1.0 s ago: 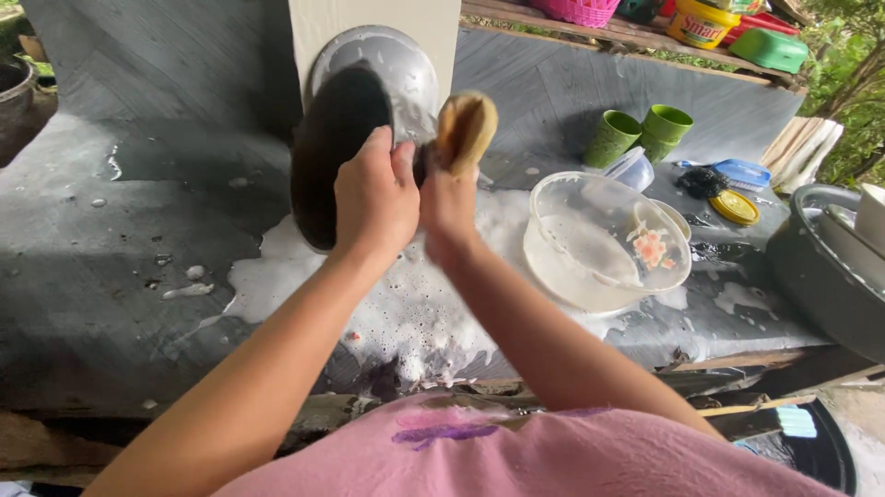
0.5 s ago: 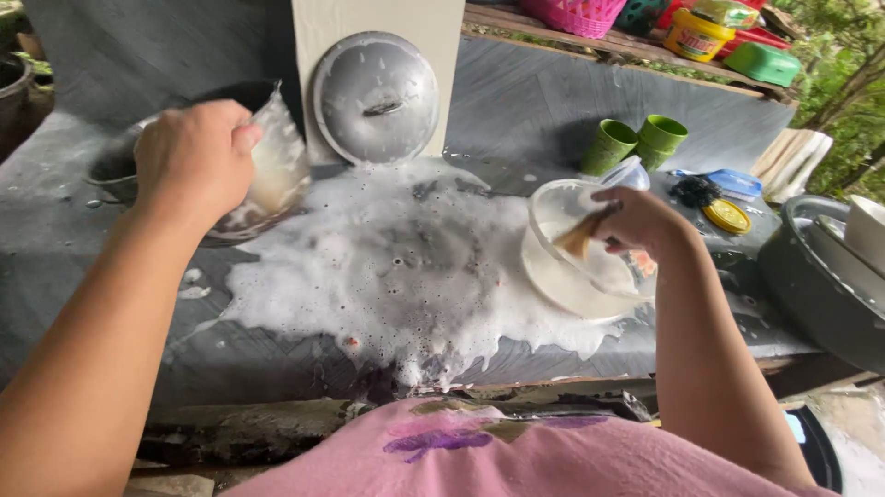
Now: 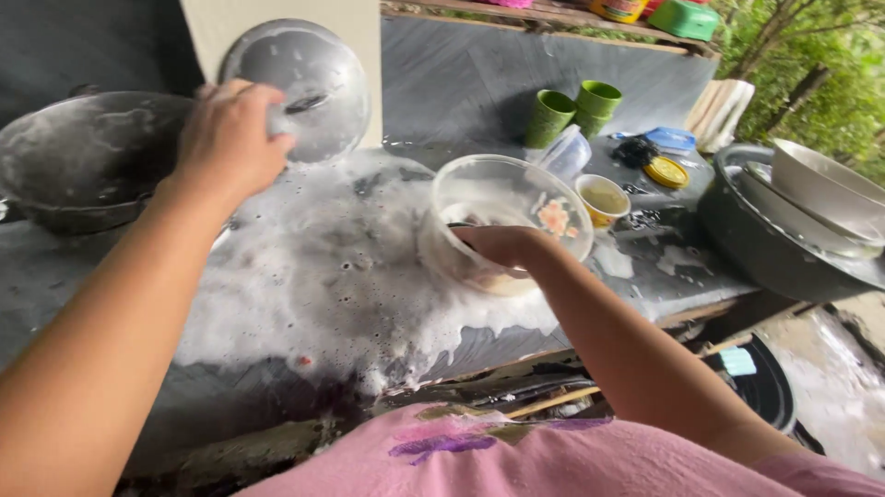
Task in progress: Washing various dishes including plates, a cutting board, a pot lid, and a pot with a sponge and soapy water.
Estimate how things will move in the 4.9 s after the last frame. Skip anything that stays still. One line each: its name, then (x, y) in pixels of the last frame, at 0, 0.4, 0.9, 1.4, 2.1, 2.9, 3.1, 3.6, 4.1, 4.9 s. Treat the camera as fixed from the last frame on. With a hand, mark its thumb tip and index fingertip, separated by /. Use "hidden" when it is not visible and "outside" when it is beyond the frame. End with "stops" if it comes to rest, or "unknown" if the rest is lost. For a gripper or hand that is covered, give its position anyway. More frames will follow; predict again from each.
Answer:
round metal pot lid: (299, 91) (294, 100) (94, 92) (77, 151) (90, 166) stops
clear plastic bowl with flower print: (509, 224) (497, 231) (497, 231) (497, 231) (497, 231) (393, 204) (377, 185) (380, 168) (408, 138) (400, 205)
yellow sponge with dark scouring pad: (463, 232) (459, 238) (459, 242) (464, 250) (408, 227) (424, 187) (429, 173) (445, 132) (498, 193) (469, 169)
left hand: (284, 141)/(267, 102) (310, 113)/(285, 100) (48, 92)/(76, 104) (1, 85)/outside (344, 202)/(278, 158) (346, 131)/(363, 94) (315, 122)/(323, 86) (299, 156)/(338, 166) (334, 109)/(353, 101) (407, 110)/(426, 106)
right hand: (459, 270)/(440, 247) (461, 258)/(439, 243) (467, 274)/(435, 249) (469, 270)/(457, 216) (400, 234)/(413, 251) (380, 264)/(380, 231) (337, 225)/(320, 218) (418, 152)/(411, 137) (506, 144)/(497, 167) (412, 100)/(401, 70)

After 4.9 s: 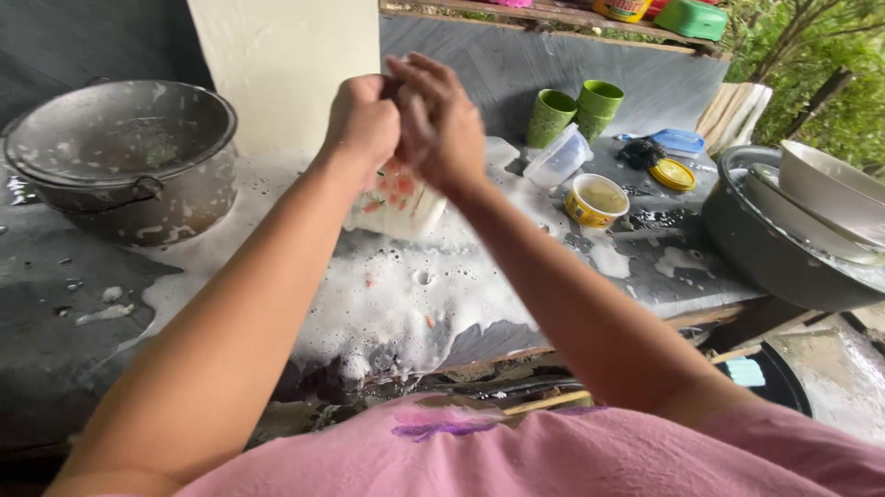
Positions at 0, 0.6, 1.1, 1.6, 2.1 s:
clear plastic bowl with flower print: (398, 186) (391, 106) (141, 54) (113, 113) (113, 113)
yellow sponge with dark scouring pad: (466, 157) (439, 134) (385, 152) (427, 196) hidden
left hand: (403, 96)/(421, 93) (396, 108)/(379, 79) (228, 66)/(236, 58) (356, 152)/(348, 124) (404, 222)/(396, 212)
right hand: (408, 86)/(399, 60) (454, 129)/(459, 130) (392, 123)/(370, 140) (432, 167)/(420, 172) (451, 160)/(462, 175)

